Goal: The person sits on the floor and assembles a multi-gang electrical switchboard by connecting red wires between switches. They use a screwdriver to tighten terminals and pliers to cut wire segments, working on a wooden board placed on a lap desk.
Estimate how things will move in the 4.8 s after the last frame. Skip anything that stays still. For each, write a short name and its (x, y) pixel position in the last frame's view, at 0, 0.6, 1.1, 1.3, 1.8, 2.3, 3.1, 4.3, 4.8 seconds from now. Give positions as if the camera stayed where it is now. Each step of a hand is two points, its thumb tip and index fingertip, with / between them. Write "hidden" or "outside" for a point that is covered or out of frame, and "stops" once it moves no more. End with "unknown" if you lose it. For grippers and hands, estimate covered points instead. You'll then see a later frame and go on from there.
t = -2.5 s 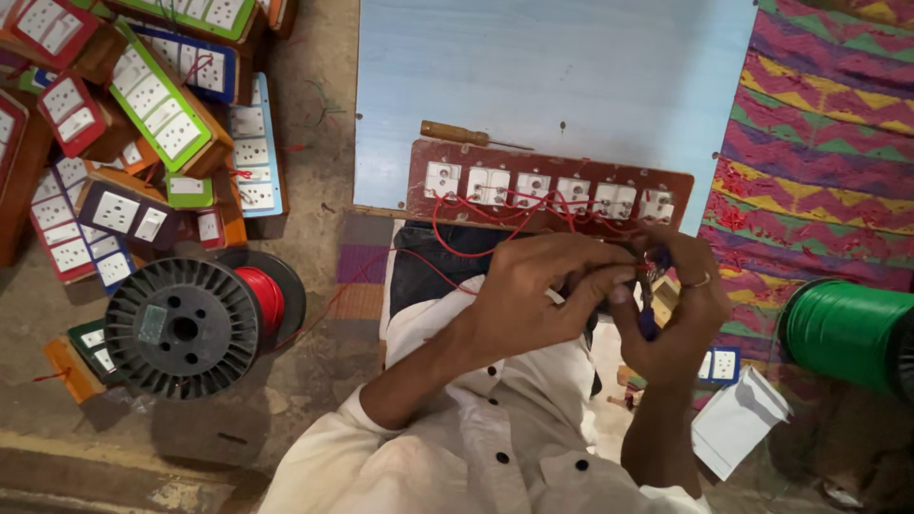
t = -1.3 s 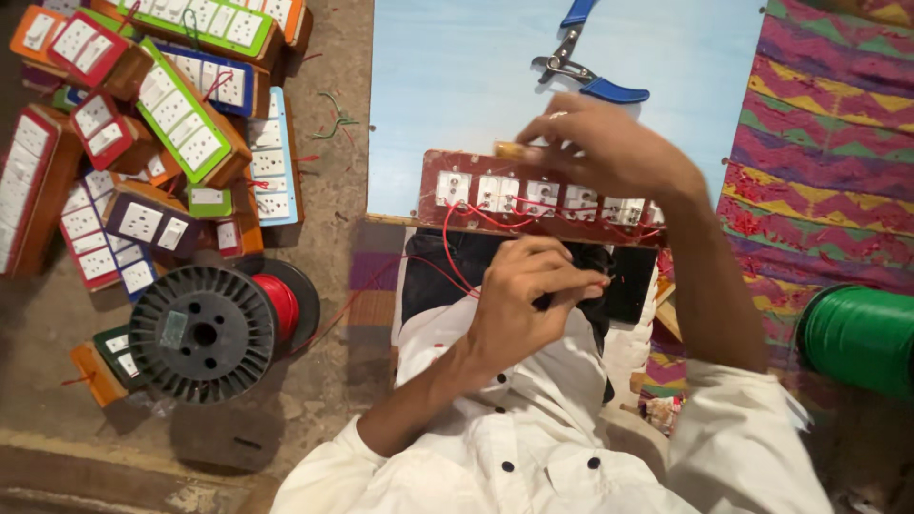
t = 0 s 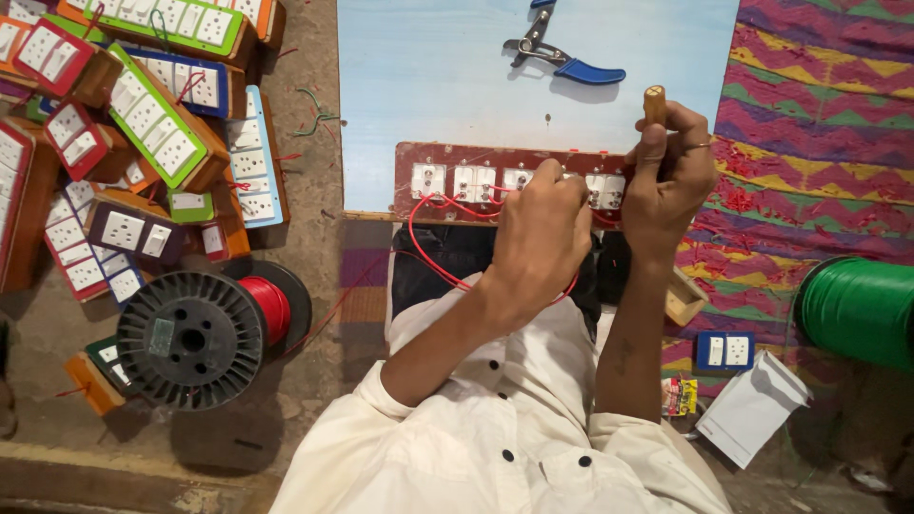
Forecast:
yellow-handled screwdriver: (653, 114) (652, 112) (652, 105) (655, 104) (662, 106) (712, 181) (649, 228) (605, 281) (652, 324)
red wire: (433, 266) (434, 257) (453, 245) (451, 241) (440, 252) (430, 267) (434, 277) (416, 211) (400, 252)
left hand: (582, 202)/(580, 203) (587, 197)/(580, 199) (598, 203)/(599, 198) (601, 195)/(601, 190) (575, 205)/(577, 198) (568, 189)/(570, 176) (579, 209)/(577, 202) (532, 263)/(555, 233) (549, 250)/(568, 230)
right hand: (655, 122)/(656, 110) (654, 119)/(653, 110) (654, 115)/(652, 105) (655, 117)/(653, 105) (663, 120)/(654, 107) (678, 158)/(676, 155) (605, 213)/(625, 194) (590, 227)/(594, 234) (591, 252)/(631, 234)

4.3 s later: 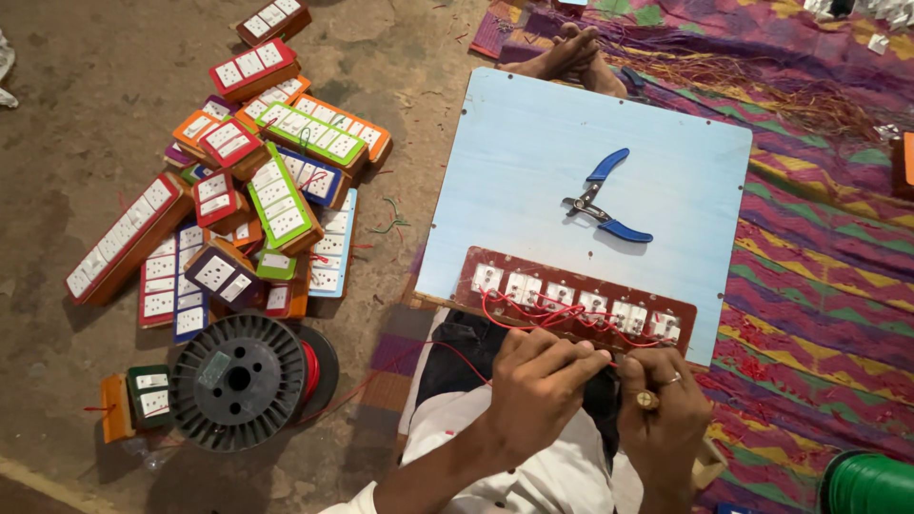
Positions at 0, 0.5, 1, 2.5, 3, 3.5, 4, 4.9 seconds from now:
yellow-handled screwdriver: (646, 400) (686, 442) (664, 414) hidden hidden (735, 351) (680, 333) (690, 335)
red wire: (493, 320) (480, 348) (475, 363) (470, 372) (467, 379) (472, 380) (470, 379) (473, 371)
left hand: (583, 378)/(605, 354) (599, 368)/(618, 352) (621, 388)/(626, 371) (603, 326)/(610, 312) (610, 324)/(606, 316) (615, 329)/(607, 326) (599, 337)/(606, 323) (610, 343)/(624, 327)
right hand: (631, 358)/(634, 365) (631, 379)/(666, 369) (649, 365)/(656, 361) (713, 406)/(713, 420) (871, 454)/(856, 451) (722, 312)/(722, 322) (656, 307)/(667, 311) (695, 327)/(725, 299)

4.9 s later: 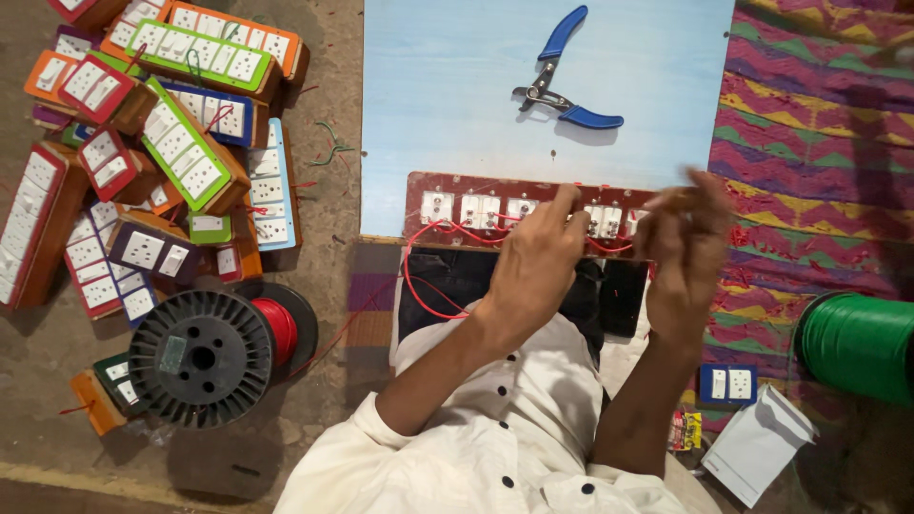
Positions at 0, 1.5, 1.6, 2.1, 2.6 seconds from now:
yellow-handled screwdriver: (651, 226) (640, 232) (626, 218) (637, 253) (656, 246)
red wire: (421, 303) (430, 294) (431, 296) (433, 297) (439, 297)
left hand: (567, 246)/(580, 226) (590, 231)/(590, 213) (590, 232)/(590, 213) (598, 239)/(599, 221) (606, 239)/(605, 224)
right hand: (657, 216)/(690, 177) (630, 228)/(648, 211) (629, 229)/(645, 207) (634, 244)/(638, 221) (660, 249)/(679, 211)

